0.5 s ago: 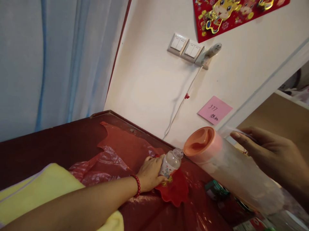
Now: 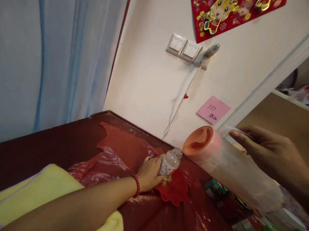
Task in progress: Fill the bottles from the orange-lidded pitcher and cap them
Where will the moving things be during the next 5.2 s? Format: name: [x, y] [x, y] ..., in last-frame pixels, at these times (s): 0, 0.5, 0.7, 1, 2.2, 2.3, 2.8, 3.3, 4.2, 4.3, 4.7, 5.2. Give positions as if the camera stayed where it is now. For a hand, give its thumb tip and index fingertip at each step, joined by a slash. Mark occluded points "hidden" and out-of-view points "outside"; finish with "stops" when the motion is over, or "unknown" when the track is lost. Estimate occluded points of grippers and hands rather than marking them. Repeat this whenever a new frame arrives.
right hand: [231, 133]/[231, 135] [229, 133]/[230, 136] [229, 133]/[230, 135] [230, 133]/[230, 135] [228, 132]/[229, 134] [228, 133]/[229, 134] [225, 132]/[227, 134] stops

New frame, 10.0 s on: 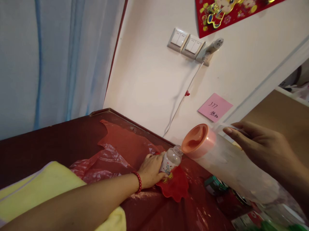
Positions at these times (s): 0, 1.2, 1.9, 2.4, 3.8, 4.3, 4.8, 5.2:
left hand: [167, 176]/[169, 154] [167, 176]/[168, 154] [167, 176]/[168, 153] [167, 176]/[168, 154] [166, 174]/[169, 154] [166, 171]/[170, 153] stops
right hand: [224, 130]/[226, 132] [225, 130]/[227, 132] [225, 129]/[227, 132] [224, 130]/[226, 132] [218, 128]/[219, 132] [218, 124]/[218, 128] [218, 124]/[219, 127] [219, 123]/[222, 129]

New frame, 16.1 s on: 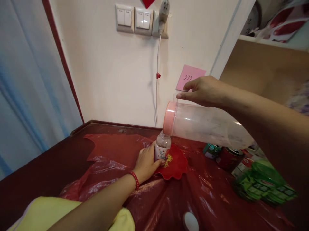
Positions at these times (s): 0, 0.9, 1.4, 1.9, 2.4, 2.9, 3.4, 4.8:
clear pitcher with orange lid: [207, 124] [210, 143] [207, 145] [210, 146] [216, 150] [220, 155] stops
white bottle cap: [191, 222] [191, 222] [191, 222] [191, 222] [191, 222] [191, 222] hidden [164, 133]
left hand: [163, 160]/[161, 144] [162, 155]/[158, 144] [162, 154]/[158, 145] [162, 154]/[158, 145] [162, 154]/[158, 145] [164, 154]/[159, 143] [163, 155]/[160, 144] [163, 162]/[160, 146]
right hand: [177, 96]/[185, 98] [231, 127]/[227, 132] [239, 139]/[230, 140] [246, 146]/[236, 147] [250, 159]/[242, 163] [241, 193]/[241, 196] [183, 219]/[189, 217] [161, 133]/[162, 130]

